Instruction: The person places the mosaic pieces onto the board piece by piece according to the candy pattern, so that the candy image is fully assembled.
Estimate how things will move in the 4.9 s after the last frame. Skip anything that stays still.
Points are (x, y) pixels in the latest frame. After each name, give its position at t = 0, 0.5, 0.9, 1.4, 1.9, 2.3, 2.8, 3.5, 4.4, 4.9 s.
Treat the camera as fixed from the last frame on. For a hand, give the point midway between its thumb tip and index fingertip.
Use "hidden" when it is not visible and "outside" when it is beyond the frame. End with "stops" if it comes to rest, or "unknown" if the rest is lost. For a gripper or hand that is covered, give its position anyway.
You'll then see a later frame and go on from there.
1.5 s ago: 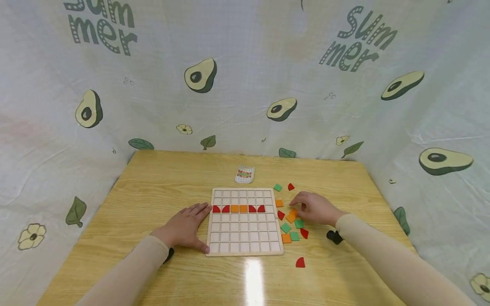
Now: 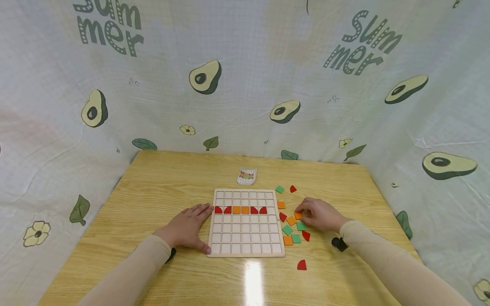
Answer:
orange square tile: (298, 216) (295, 211) (261, 208) (222, 216) (217, 218) stops
right hand: (301, 219) (297, 214) (261, 212) (222, 219) (218, 221) (217, 221) (222, 219) (301, 223) (302, 226) (302, 222)

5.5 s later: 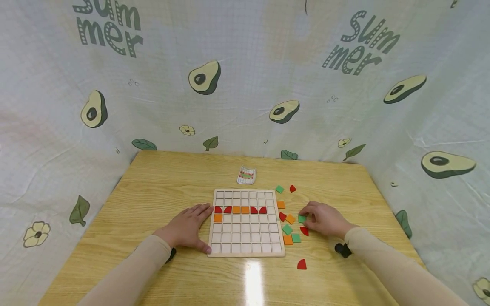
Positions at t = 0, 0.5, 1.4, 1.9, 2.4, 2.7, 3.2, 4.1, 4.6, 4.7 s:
green square tile: (302, 219) (301, 216) (229, 217) stops
right hand: (305, 223) (304, 220) (229, 219) (226, 221) (246, 216) (278, 219) (300, 236) (298, 244) stops

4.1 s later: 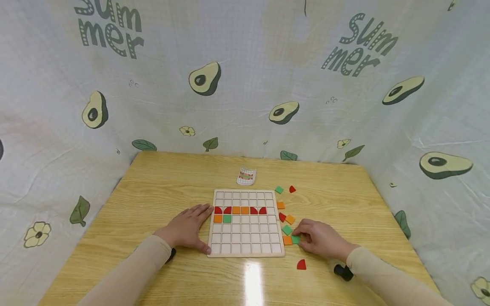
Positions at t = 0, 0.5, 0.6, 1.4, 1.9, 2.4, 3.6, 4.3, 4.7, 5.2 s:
green square tile: (296, 240) (296, 239) (296, 239) (262, 218) (238, 217) stops
right hand: (297, 244) (298, 243) (299, 242) (264, 221) (239, 220) (236, 222) (289, 231) (293, 236) stops

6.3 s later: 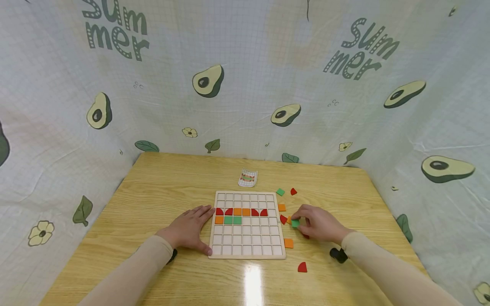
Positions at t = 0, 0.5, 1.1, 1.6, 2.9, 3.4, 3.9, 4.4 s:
green square tile: (296, 224) (268, 218) (247, 220) stops
green square tile: (281, 192) (281, 192) (281, 192) (281, 192) (281, 192) (281, 192) (285, 193) (288, 203)
right hand: (297, 227) (270, 221) (247, 223) (246, 224) (285, 193) (283, 194) (288, 196) (292, 207)

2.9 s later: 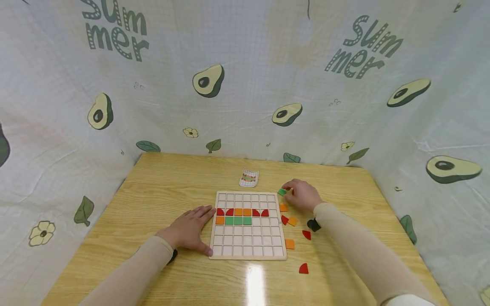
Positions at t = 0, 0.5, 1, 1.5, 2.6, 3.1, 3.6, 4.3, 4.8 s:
green square tile: (282, 192) (282, 192) (286, 194) (290, 204) (257, 221) stops
right hand: (286, 194) (285, 195) (289, 197) (293, 208) (260, 224) (259, 224) (276, 214) (295, 226) (295, 224)

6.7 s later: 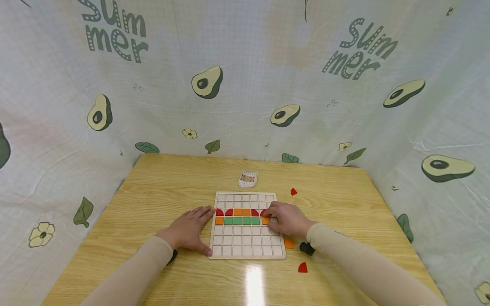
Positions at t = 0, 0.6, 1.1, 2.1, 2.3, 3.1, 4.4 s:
right hand: (267, 224) (267, 224) (266, 224) (271, 221) (283, 217) (298, 197) (295, 199)

